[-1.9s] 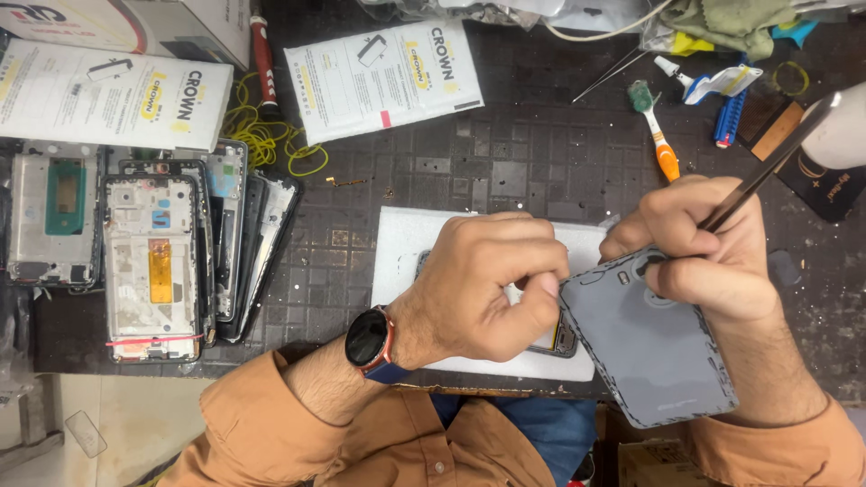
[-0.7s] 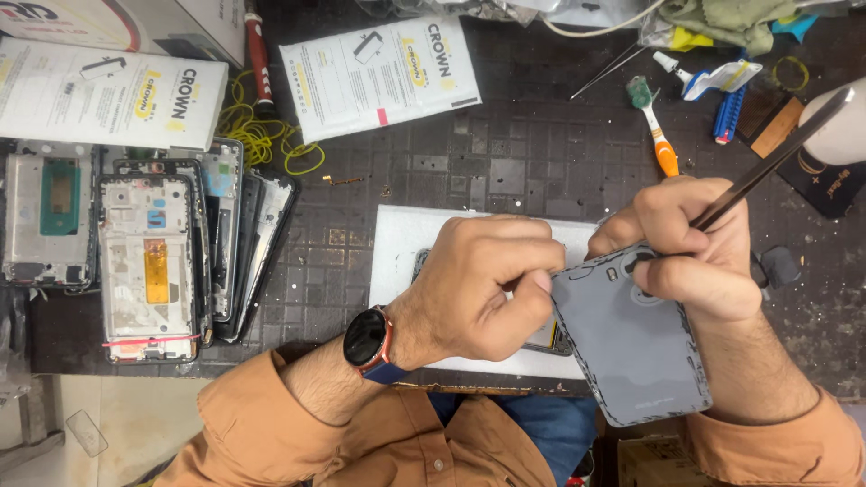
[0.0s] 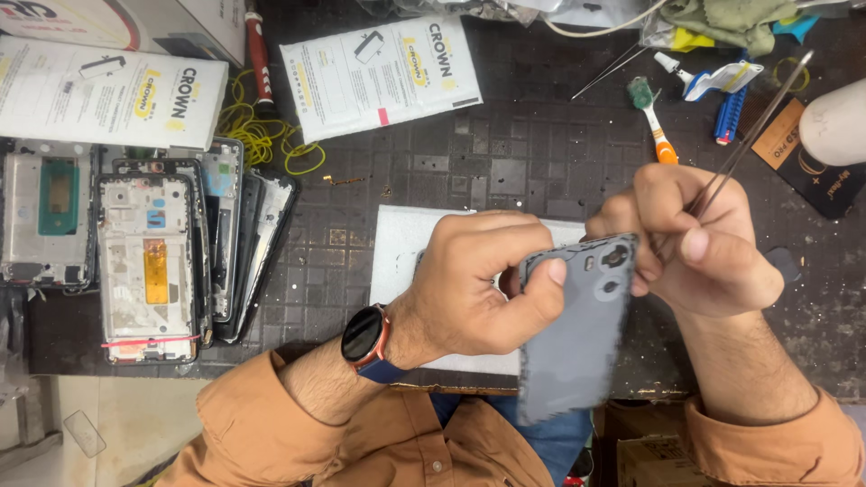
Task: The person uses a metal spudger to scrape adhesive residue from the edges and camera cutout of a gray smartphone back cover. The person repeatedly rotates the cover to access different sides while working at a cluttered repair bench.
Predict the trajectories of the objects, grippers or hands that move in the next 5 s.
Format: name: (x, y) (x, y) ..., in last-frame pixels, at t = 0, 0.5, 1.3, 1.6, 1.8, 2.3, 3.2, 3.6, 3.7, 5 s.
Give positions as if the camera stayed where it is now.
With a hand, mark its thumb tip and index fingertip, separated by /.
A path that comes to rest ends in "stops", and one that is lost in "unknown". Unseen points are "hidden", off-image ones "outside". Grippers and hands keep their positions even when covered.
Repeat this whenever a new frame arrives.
gray smartphone back cover: (575, 327) (560, 324) (559, 327) (559, 328) (559, 327) (541, 304) (530, 291) (539, 313) (535, 306) (564, 294)
long metal spudger tool: (748, 141) (768, 115) (746, 136) (742, 139) (747, 132) (693, 176) (665, 190) (717, 136) (702, 142) (723, 134)
left hand: (558, 272)/(529, 282) (545, 269)/(519, 277) (537, 254)/(512, 265) (544, 257)/(517, 266) (543, 257)/(519, 266) (484, 204)/(483, 250) (472, 187)/(487, 238) (499, 206)/(496, 259) (506, 210)/(495, 260) (580, 259)/(573, 233)
right hand: (692, 239)/(697, 246) (643, 225)/(690, 216) (629, 240)/(688, 229) (626, 238)/(687, 224) (630, 239)/(689, 221) (638, 279)/(685, 250) (611, 269)/(664, 254) (608, 230)/(671, 218) (594, 240)/(664, 225) (626, 247)/(690, 214)

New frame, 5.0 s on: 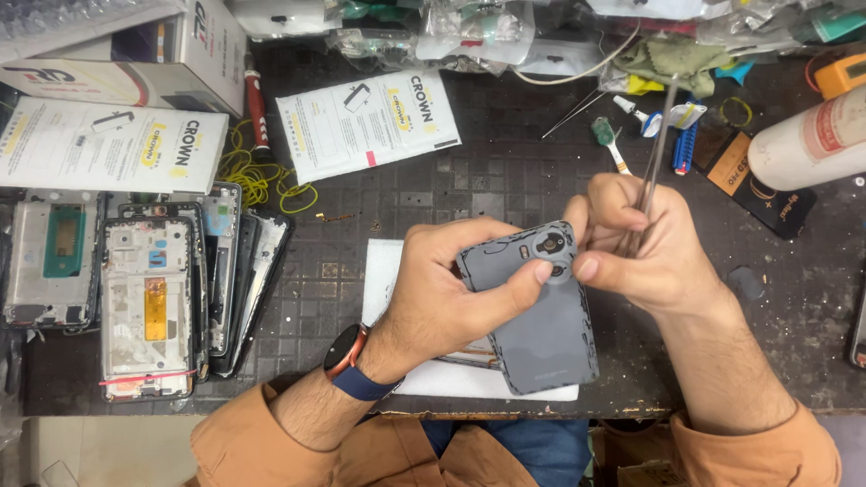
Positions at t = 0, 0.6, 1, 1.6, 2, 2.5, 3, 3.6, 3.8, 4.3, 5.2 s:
long metal spudger tool: (654, 165) (663, 164) (656, 172) (641, 183) (622, 188) (632, 179) (627, 177) (640, 163) (647, 159) (646, 164) (640, 163)
left hand: (543, 275)/(537, 253) (547, 274)/(542, 264) (548, 277)/(539, 273) (552, 279)/(531, 280) (549, 276)/(531, 274) (557, 272)/(543, 262) (555, 270)/(542, 273) (537, 252)/(531, 259) (540, 260)/(533, 257) (535, 247)/(536, 239) (538, 242)/(543, 246)
right hand: (584, 264)/(638, 234) (588, 272)/(651, 239) (585, 278)/(642, 244) (586, 284)/(634, 240) (584, 286)/(619, 244) (593, 277)/(627, 235) (586, 275)/(625, 236) (577, 257)/(615, 227) (577, 248)/(621, 225) (577, 255)/(626, 224) (574, 254)/(617, 227)

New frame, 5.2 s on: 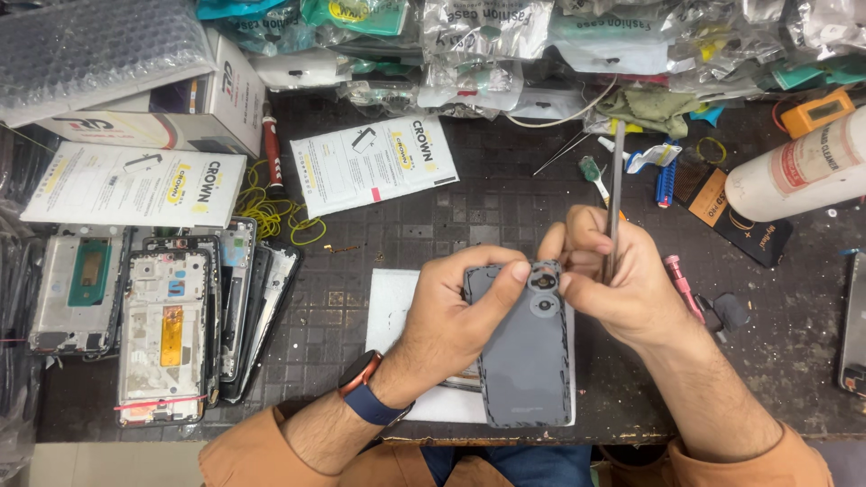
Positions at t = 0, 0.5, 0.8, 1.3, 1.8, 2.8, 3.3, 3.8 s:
gray smartphone back cover: (521, 344) (514, 325) (527, 320) (517, 306) (516, 316) stops
long metal spudger tool: (614, 202) (603, 207) (620, 196) (633, 192) (620, 199) (618, 194) (617, 196) (615, 200)
left hand: (526, 272)/(532, 276) (517, 264)/(517, 265) (526, 293)/(529, 261) (525, 277)/(526, 271) (527, 287)/(526, 287) (525, 284)/(521, 282) (518, 277)/(524, 292) (519, 281)/(528, 293)
right hand: (561, 283)/(597, 258) (563, 288)/(596, 263) (565, 277)/(602, 253) (570, 275)/(611, 247) (565, 278)/(602, 255) (562, 274)/(600, 248) (558, 279)/(596, 254) (560, 284)/(595, 259)

